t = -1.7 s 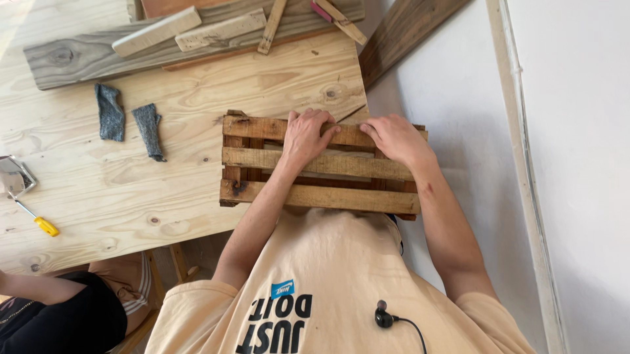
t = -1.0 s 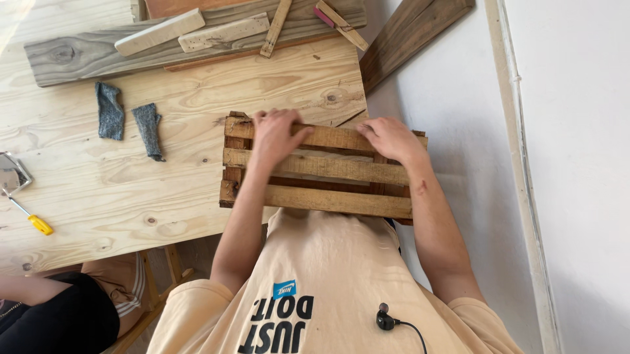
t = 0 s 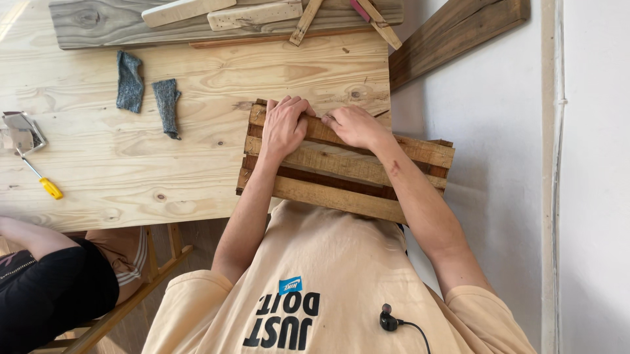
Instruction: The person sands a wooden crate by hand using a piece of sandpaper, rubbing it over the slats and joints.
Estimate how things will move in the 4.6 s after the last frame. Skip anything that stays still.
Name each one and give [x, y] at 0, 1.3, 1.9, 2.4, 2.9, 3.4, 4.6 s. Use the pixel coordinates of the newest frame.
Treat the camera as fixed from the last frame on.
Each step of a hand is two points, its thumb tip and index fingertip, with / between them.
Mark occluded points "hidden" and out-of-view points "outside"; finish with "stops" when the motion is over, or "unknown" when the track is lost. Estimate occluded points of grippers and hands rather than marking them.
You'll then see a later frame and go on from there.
small red sandpaper piece: hidden [320, 118] [325, 124] [358, 140] [416, 137] [406, 139] [396, 148]
left hand: [307, 119]/[311, 118] [300, 118]/[303, 113] [297, 117]/[300, 111] [299, 117]/[305, 111] [365, 133]/[365, 133] [374, 130]/[367, 134] [375, 132]/[370, 134]
right hand: [323, 121]/[337, 134] [313, 125]/[319, 104] [316, 128]/[322, 107] [352, 162]/[348, 137] [397, 150]/[411, 130] [384, 156]/[399, 133] [382, 165]/[388, 143]

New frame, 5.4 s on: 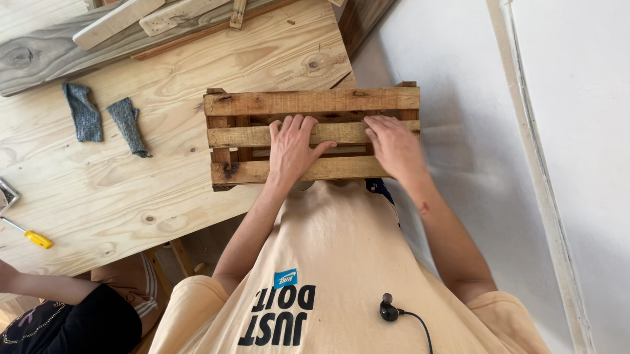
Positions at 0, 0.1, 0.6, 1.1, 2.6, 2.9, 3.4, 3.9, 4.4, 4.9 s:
right hand: [366, 132]/[363, 122] [366, 131]/[364, 124] [374, 130]/[376, 120] [340, 132]/[343, 119] [366, 145]/[367, 126] [357, 139]/[358, 125] [338, 129]/[340, 120] [332, 128]/[333, 119] [328, 133]/[325, 121] [370, 155]/[371, 132]

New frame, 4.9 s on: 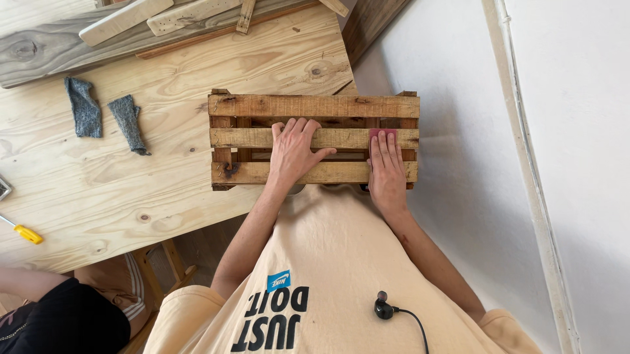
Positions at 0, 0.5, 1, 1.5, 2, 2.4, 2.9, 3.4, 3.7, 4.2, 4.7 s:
slatted wooden crate: [314, 139] [315, 138] [313, 138] [314, 139] [315, 137] [312, 136] [314, 139] [312, 140] [315, 140] [309, 124] [314, 120]
small red sandpaper piece: [383, 137] [382, 124] [358, 140] [380, 144] [403, 126] [401, 123] [372, 140] [368, 154] [438, 167] [411, 151] [379, 143]
left hand: [332, 153]/[318, 130] [333, 151]/[319, 129] [333, 150]/[317, 128] [335, 153]/[318, 129] [334, 152]/[320, 127] [347, 151]/[339, 124] [348, 152]/[344, 128] [348, 151]/[346, 126] [361, 169]/[361, 153] [359, 166]/[351, 139] [355, 160]/[345, 136]
right hand: [370, 160]/[373, 137] [369, 147]/[371, 122] [347, 164]/[349, 141] [373, 167]/[371, 144] [386, 147]/[394, 124] [388, 148]/[392, 123] [367, 166]/[362, 141] [358, 178]/[357, 156] [427, 186]/[433, 164] [399, 172]/[405, 151] [364, 165]/[368, 142]

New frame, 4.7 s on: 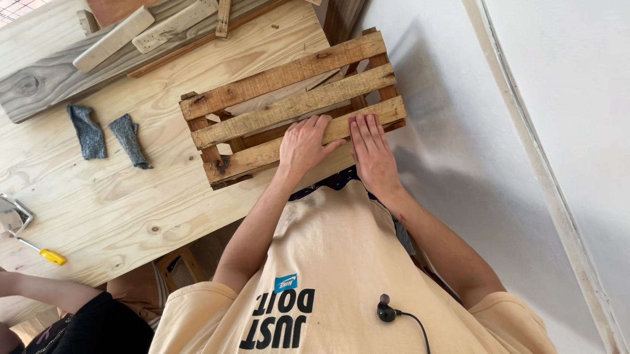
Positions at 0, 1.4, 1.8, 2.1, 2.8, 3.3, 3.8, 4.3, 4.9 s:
left hand: [342, 143]/[329, 120] [342, 140]/[328, 119] [342, 142]/[329, 121] [343, 142]/[330, 120] [344, 143]/[331, 121] [334, 146]/[317, 124] [316, 150]/[291, 136] stops
right hand: [351, 147]/[351, 122] [358, 114]/[356, 106] [356, 117]/[355, 108] [354, 121]/[353, 109] [343, 121]/[343, 109] [343, 122]/[341, 105] [332, 131]/[333, 116] [323, 128]/[325, 115] [305, 135]/[306, 123]

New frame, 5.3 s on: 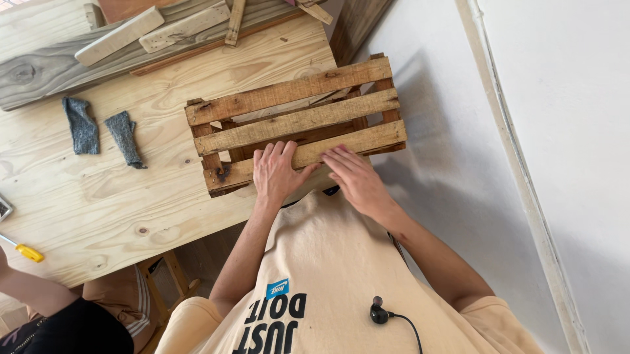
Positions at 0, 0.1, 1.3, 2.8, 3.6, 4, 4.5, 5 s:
slatted wooden crate: [296, 123] [296, 125] [293, 130] [282, 131] stops
small red sandpaper piece: hidden hidden [415, 119] [397, 120] [395, 125] [393, 121] [394, 129] [396, 130]
left hand: [315, 169]/[294, 150] [315, 170]/[298, 148] [376, 154]/[371, 129] [368, 154]/[365, 129] [375, 149]/[363, 98] stops
right hand: [327, 176]/[321, 156] [364, 164]/[362, 146] [408, 129]/[417, 111] [381, 142]/[387, 115] [382, 143]/[388, 119] [378, 137]/[383, 115] [387, 144]/[384, 126] [389, 145]/[385, 127]

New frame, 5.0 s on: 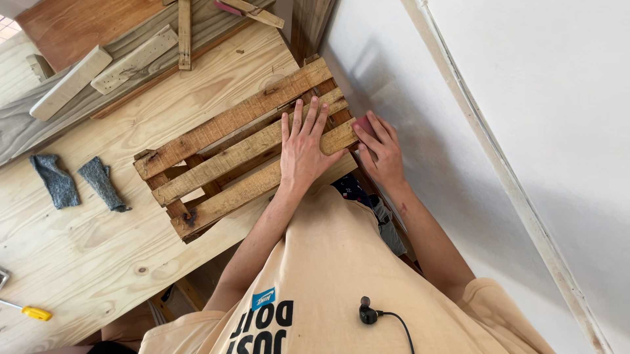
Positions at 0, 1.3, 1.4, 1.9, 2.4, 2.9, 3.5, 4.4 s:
slatted wooden crate: [249, 148] [248, 145] [248, 147] [247, 141] [248, 145] [248, 141] [264, 143] [286, 114]
small red sandpaper piece: [366, 126] [362, 138] [362, 139] [359, 135] [357, 131] [380, 134] [388, 129] [344, 81]
left hand: [348, 151]/[326, 103] [344, 147]/[324, 98] [346, 149]/[324, 100] [346, 144]/[323, 95] [346, 146]/[323, 97] [343, 142]/[321, 123] [326, 187]/[302, 159] [271, 211]/[273, 180]
right hand: [362, 142]/[355, 125] [358, 130]/[356, 110] [360, 138]/[358, 119] [355, 126]/[352, 107] [358, 149]/[355, 127] [387, 142]/[385, 125] [396, 142]/[394, 118] [345, 108]/[334, 76]

